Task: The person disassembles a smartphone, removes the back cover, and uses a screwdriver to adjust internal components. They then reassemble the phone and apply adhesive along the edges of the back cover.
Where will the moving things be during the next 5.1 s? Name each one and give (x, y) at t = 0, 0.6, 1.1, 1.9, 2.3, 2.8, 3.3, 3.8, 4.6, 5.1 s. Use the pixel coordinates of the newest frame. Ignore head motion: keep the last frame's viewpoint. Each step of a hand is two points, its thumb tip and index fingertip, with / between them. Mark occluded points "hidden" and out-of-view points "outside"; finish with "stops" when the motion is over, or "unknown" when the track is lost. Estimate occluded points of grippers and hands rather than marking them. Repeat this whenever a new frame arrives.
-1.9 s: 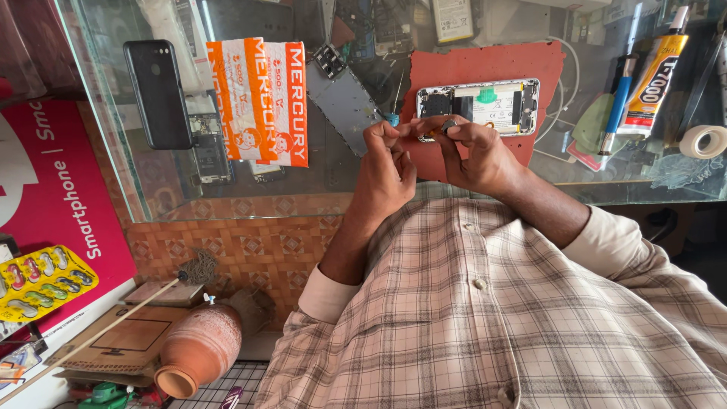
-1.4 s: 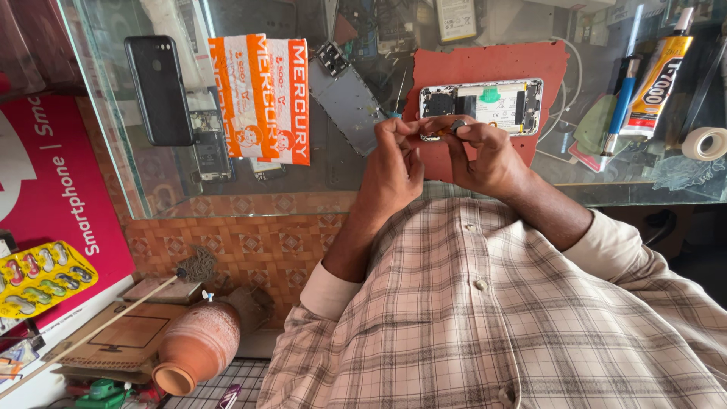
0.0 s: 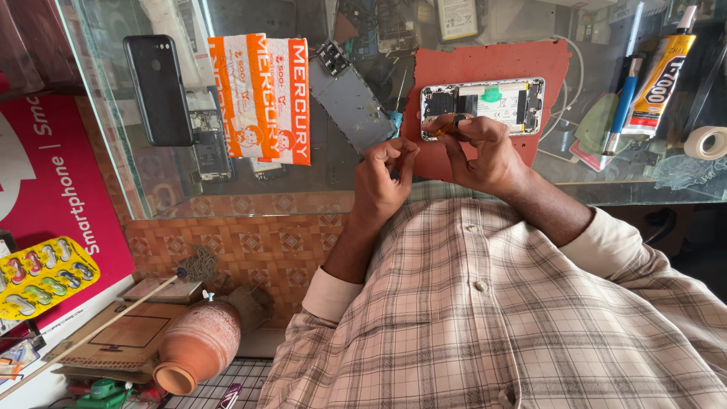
orange precision screwdriver: (446, 128) hidden hidden (451, 81) (436, 89) (433, 91) (437, 85) (435, 87) (480, 76) (517, 169)
left hand: (415, 149)/(394, 148) (414, 149)/(396, 147) (417, 148)/(396, 144) (417, 147)/(396, 144) (418, 147)/(397, 144) (415, 144)/(395, 141) (417, 149)/(394, 144) (419, 153)/(394, 147) (419, 154)/(387, 147) (461, 163)/(425, 154)
right hand: (447, 136)/(459, 125) (430, 153)/(441, 150) (425, 147)/(434, 132) (450, 89)/(474, 71) (439, 101)/(448, 88) (426, 103)/(443, 81) (423, 88)/(443, 72) (428, 95)/(447, 76) (461, 85)/(510, 66) (499, 169)/(566, 161)

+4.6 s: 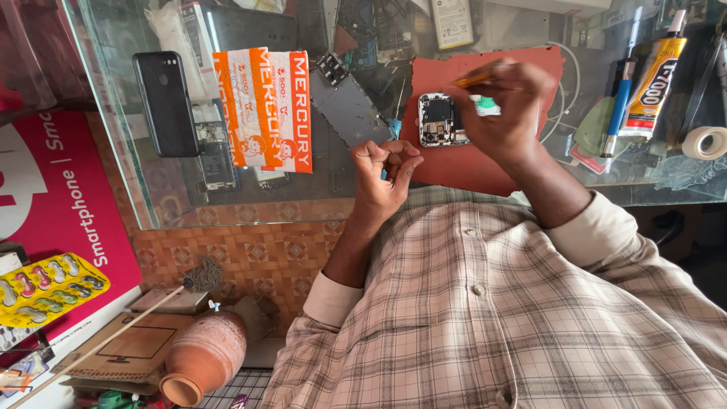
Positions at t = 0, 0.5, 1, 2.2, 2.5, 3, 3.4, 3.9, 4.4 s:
orange precision screwdriver: (473, 81) (513, 170) (515, 181) (562, 112) (555, 111) (554, 108) (560, 108) stops
left hand: (417, 158)/(385, 152) (458, 166)/(422, 158) (464, 174)/(430, 167) (509, 127)/(516, 95) (519, 130)/(516, 94) (524, 143)/(520, 112) (523, 142)/(513, 98) (522, 130)/(512, 90) (543, 105)/(540, 77)
right hand: (455, 90)/(501, 70) (496, 170)/(559, 160) (492, 176)/(561, 175) (553, 119)/(592, 110) (537, 115)/(584, 108) (541, 121)/(574, 111) (534, 106)/(589, 95) (544, 113)/(582, 100) (555, 105)/(572, 90)

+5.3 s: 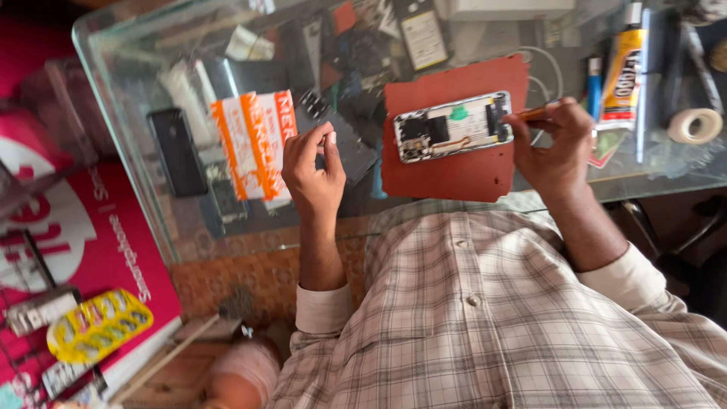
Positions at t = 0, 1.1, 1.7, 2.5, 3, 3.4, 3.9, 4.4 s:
orange precision screwdriver: (532, 115) (517, 117) (517, 115) (525, 122) (545, 131) (560, 145) (537, 152) (545, 148)
left hand: (330, 135)/(327, 126) (349, 156)/(342, 155) (350, 153)/(348, 150) (342, 153)/(338, 146) (472, 133)/(453, 120) (490, 143)/(468, 127) (490, 146)/(467, 134) (490, 143)/(465, 139)
right hand: (509, 118)/(538, 112) (498, 124)/(540, 112) (499, 123)/(539, 110) (510, 130)/(547, 119) (523, 141)/(584, 133) (529, 157)/(600, 148) (519, 159)/(569, 152) (525, 154)/(577, 149)

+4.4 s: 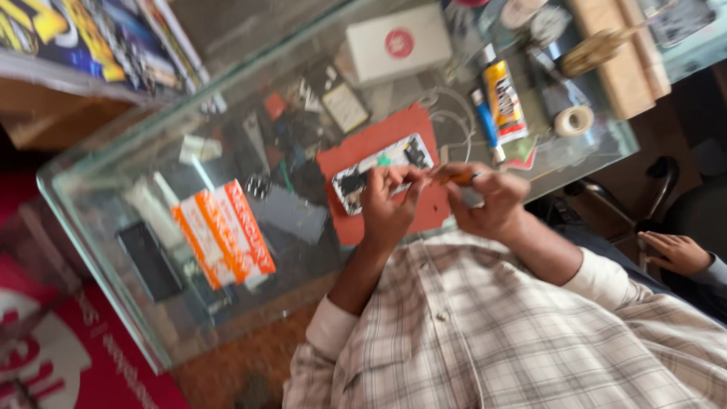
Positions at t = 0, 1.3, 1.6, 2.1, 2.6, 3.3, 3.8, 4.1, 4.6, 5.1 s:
orange precision screwdriver: (458, 178) (431, 171) (428, 173) (431, 167) (426, 162) (435, 154) (424, 162) (438, 156) (439, 168) (437, 175)
left hand: (422, 181)/(399, 182) (409, 190)/(404, 170) (409, 190)/(403, 168) (426, 193)/(406, 166) (398, 182)/(388, 170) (397, 186)/(397, 172) (398, 184)/(398, 171) (323, 196)/(322, 185) (291, 215)/(288, 213) (305, 210)/(297, 211)
right hand: (447, 185)/(478, 175) (435, 175)/(446, 165) (432, 177)/(439, 170) (422, 168)/(445, 153) (423, 166)/(433, 149) (422, 161)/(435, 151) (423, 163)/(437, 147) (434, 165)/(448, 147) (430, 173)/(448, 163) (437, 176)/(447, 177)

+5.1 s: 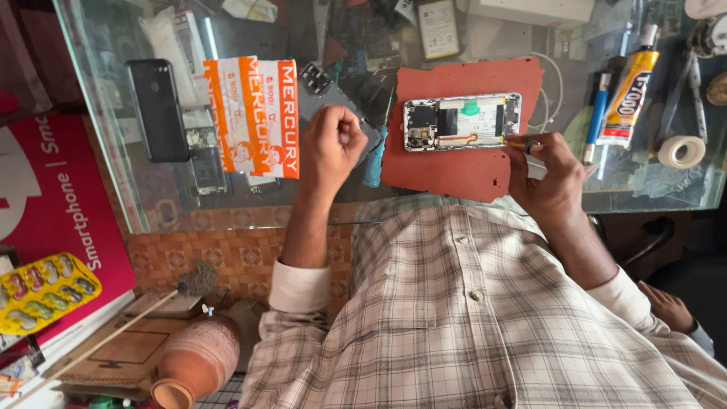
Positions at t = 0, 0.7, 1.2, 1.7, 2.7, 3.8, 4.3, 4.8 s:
orange precision screwdriver: (520, 145) (560, 180) (547, 168) (551, 106) (551, 105) (554, 103) (548, 107) (565, 146)
left hand: (357, 126)/(350, 123) (492, 164)/(470, 148) (502, 150)/(485, 136) (487, 123)/(506, 92) (317, 130)/(309, 110) (361, 120)/(355, 118) (388, 144)/(370, 131) (457, 161)/(430, 146)
right hand: (514, 147)/(536, 151) (536, 175)/(603, 192) (534, 164)/(576, 172) (541, 113)/(578, 107) (528, 106)/(583, 99) (542, 113)/(579, 102) (536, 124)/(575, 113) (540, 146)/(623, 140)

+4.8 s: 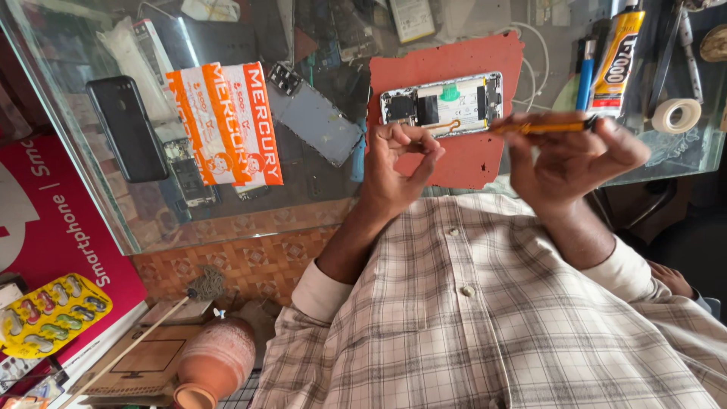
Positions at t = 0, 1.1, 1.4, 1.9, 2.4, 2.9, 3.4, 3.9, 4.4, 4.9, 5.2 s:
orange precision screwdriver: (542, 127) (508, 132) (482, 159) (474, 177) (458, 171) (407, 103) (401, 104) (401, 102) (397, 106) (385, 108) (392, 107)
left hand: (437, 150)/(406, 138) (352, 137)/(351, 131) (414, 168)/(409, 167) (424, 176)/(422, 170) (418, 167)/(411, 163) (398, 163)/(388, 139) (398, 161)/(389, 139) (397, 160)/(387, 139) (397, 158)/(387, 137) (396, 157)/(386, 130) (397, 156)/(386, 128)
right hand: (518, 129)/(599, 117) (485, 147)/(557, 119) (460, 167)/(523, 146) (454, 179)/(509, 174) (449, 170)/(468, 164) (410, 112)/(421, 91) (407, 111)/(413, 87) (401, 115)/(398, 103) (388, 109)/(396, 99) (377, 111)/(397, 88) (380, 113)/(399, 83)

